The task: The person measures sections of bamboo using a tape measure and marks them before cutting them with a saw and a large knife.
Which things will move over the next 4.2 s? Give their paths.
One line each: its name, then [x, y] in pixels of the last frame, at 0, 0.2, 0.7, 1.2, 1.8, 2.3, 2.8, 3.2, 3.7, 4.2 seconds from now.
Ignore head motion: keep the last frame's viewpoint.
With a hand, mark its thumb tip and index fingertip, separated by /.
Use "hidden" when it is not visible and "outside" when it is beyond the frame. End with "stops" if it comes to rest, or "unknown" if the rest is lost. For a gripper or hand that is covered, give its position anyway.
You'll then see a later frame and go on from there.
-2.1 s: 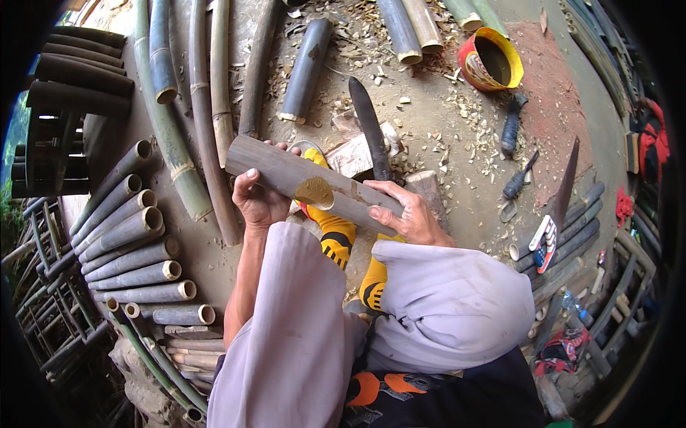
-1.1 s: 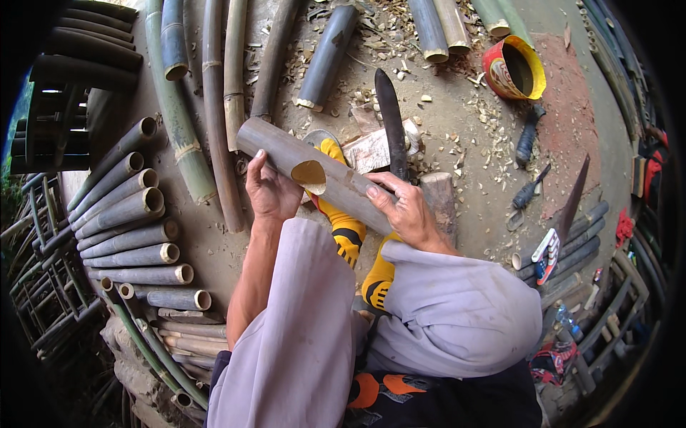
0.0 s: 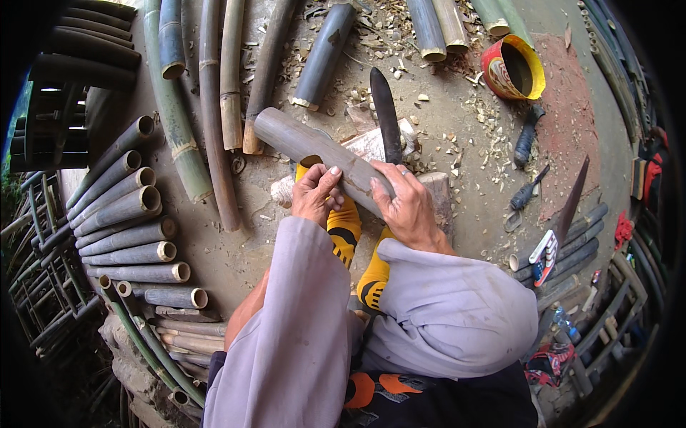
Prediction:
short brown bamboo tube with side hole: [330, 158] [329, 159] [327, 158] [322, 152] [340, 165] [326, 173] [328, 172] [335, 173] [329, 166] [301, 172]
left hand: [335, 170]/[334, 173] [334, 169]/[335, 174] [337, 166]/[336, 172] [350, 182]/[341, 163] [355, 212]/[336, 151] [347, 210]/[341, 162] [353, 222]/[351, 171] [358, 226]/[355, 173] [354, 223]/[347, 149] [288, 185]/[251, 132]
right hand: [375, 182]/[377, 162] [375, 181]/[377, 161] [374, 181]/[377, 160] [371, 189]/[370, 169] [403, 194]/[358, 207] [389, 192]/[350, 213] [386, 212]/[363, 200] [392, 216]/[367, 209] [467, 182]/[452, 159] [400, 213]/[416, 187]

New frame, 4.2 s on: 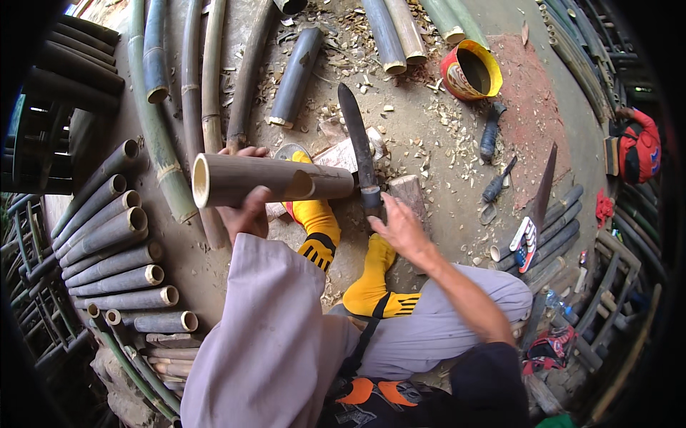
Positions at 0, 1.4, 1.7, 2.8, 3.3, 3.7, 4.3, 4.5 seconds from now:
short brown bamboo tube with side hole: [279, 180] [282, 148] [280, 156] [303, 172] [299, 174] [307, 180] [307, 177] [299, 174]
large machete knife: [359, 147] [389, 132] [386, 123] [394, 151] [401, 133] [387, 149] [393, 171] [376, 158]
left hand: [267, 190]/[231, 147] [255, 121]/[238, 110] [245, 129]/[230, 119] [273, 150]/[258, 126] [269, 164]/[251, 125] [285, 187]/[261, 132] [287, 185]/[261, 128] [257, 173]/[242, 122]
right hand: [375, 217]/[388, 191] [372, 170]/[389, 157] [377, 156]/[391, 136] [369, 224]/[386, 209] stops

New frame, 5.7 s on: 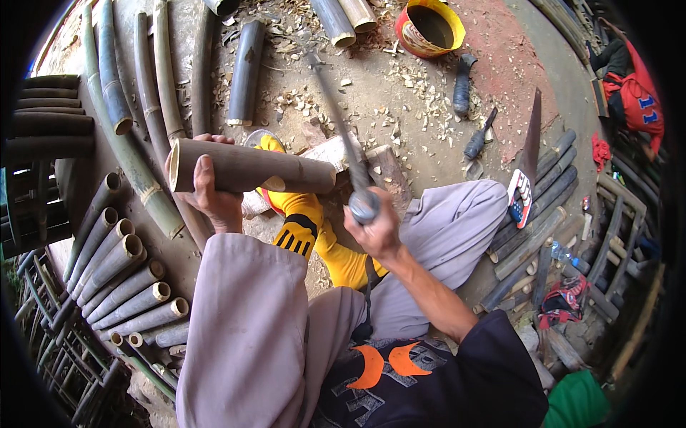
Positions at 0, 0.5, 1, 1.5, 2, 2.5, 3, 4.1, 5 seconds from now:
large machete knife: [342, 131] [322, 145] [310, 141] [322, 140] [329, 149] [329, 151] [309, 140] [356, 98] [325, 116]
short brown wooden log block: [390, 172] [390, 172] [390, 172] [390, 172] [384, 170] [427, 158] stops
left hand: [202, 160]/[199, 138] [215, 157]/[192, 130] [216, 182]/[189, 136] [210, 183]/[188, 136] [214, 178]/[191, 134] [206, 167]/[184, 142] [188, 159]/[189, 141] [207, 185]/[180, 144] [215, 208]/[192, 145]
right hand: [345, 210]/[363, 191] [341, 204]/[355, 190] [338, 201]/[350, 188] [341, 198]/[353, 184] [387, 198]/[409, 159] [340, 205]/[349, 185] [348, 205]/[362, 185] [335, 199]/[353, 183] [352, 191]/[367, 177]

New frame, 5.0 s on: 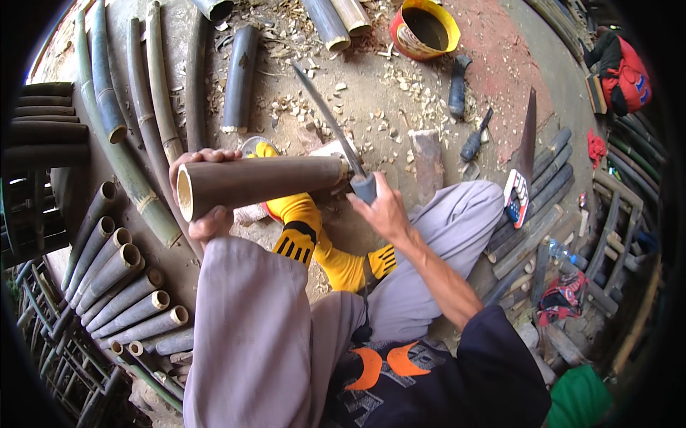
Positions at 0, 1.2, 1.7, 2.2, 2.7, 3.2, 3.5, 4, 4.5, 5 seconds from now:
short brown bamboo tube with side hole: [264, 181] [262, 172] [275, 175] [278, 174] [276, 177] [271, 160] [270, 170] [269, 175] [270, 167] [263, 174]
large machete knife: [333, 126] [379, 100] [336, 135] [342, 135] [333, 137] [335, 140] [413, 108] [357, 161] [334, 140] [365, 154]
left hand: [219, 216]/[195, 152] [218, 178]/[185, 132] [238, 196]/[201, 136] [240, 200]/[207, 133] [243, 207]/[217, 138] [216, 167]/[188, 117] [215, 173]/[183, 134] [220, 193]/[187, 138] [226, 174]/[188, 128] [222, 168]/[191, 142]

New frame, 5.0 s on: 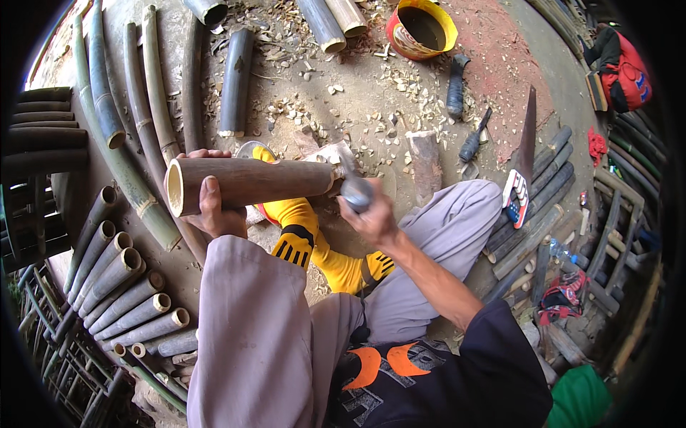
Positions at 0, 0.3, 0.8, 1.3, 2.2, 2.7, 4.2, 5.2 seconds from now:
short brown bamboo tube with side hole: [253, 183] [249, 182] [251, 191] [261, 185] [257, 196] [257, 199] [264, 198] [277, 203]
large machete knife: [348, 163] [329, 112] [370, 108] [339, 170] [378, 112] [350, 173] [324, 145] [324, 139]
left hand: [213, 180]/[183, 154] [214, 185]/[181, 158] [219, 207]/[185, 159] [228, 202]/[194, 153] [214, 218]/[179, 179] [223, 233]/[183, 180] [222, 250]/[187, 194] [242, 264]/[225, 205]

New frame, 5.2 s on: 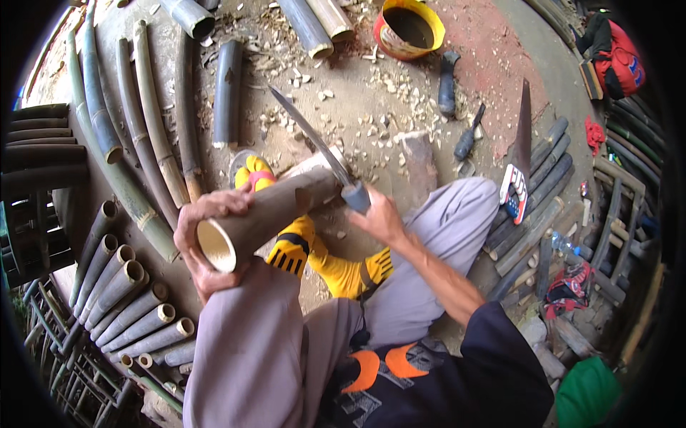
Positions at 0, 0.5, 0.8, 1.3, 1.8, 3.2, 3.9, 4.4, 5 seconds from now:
short brown bamboo tube with side hole: [273, 211] [274, 213] [274, 216] [258, 214] [259, 213] [230, 187] [232, 177] [240, 186] [240, 192]
large machete knife: [320, 144] [331, 126] [323, 155] [342, 184] [320, 159] [322, 148] [327, 149] [318, 143] [313, 131]
left hand: [241, 271]/[221, 214] [243, 281]/[231, 225] [232, 277]/[220, 229] [208, 261]/[191, 232] [208, 255]/[192, 228] [236, 202]/[207, 159] [218, 184]/[198, 160] [192, 181]/[171, 166] [187, 190]/[177, 165]

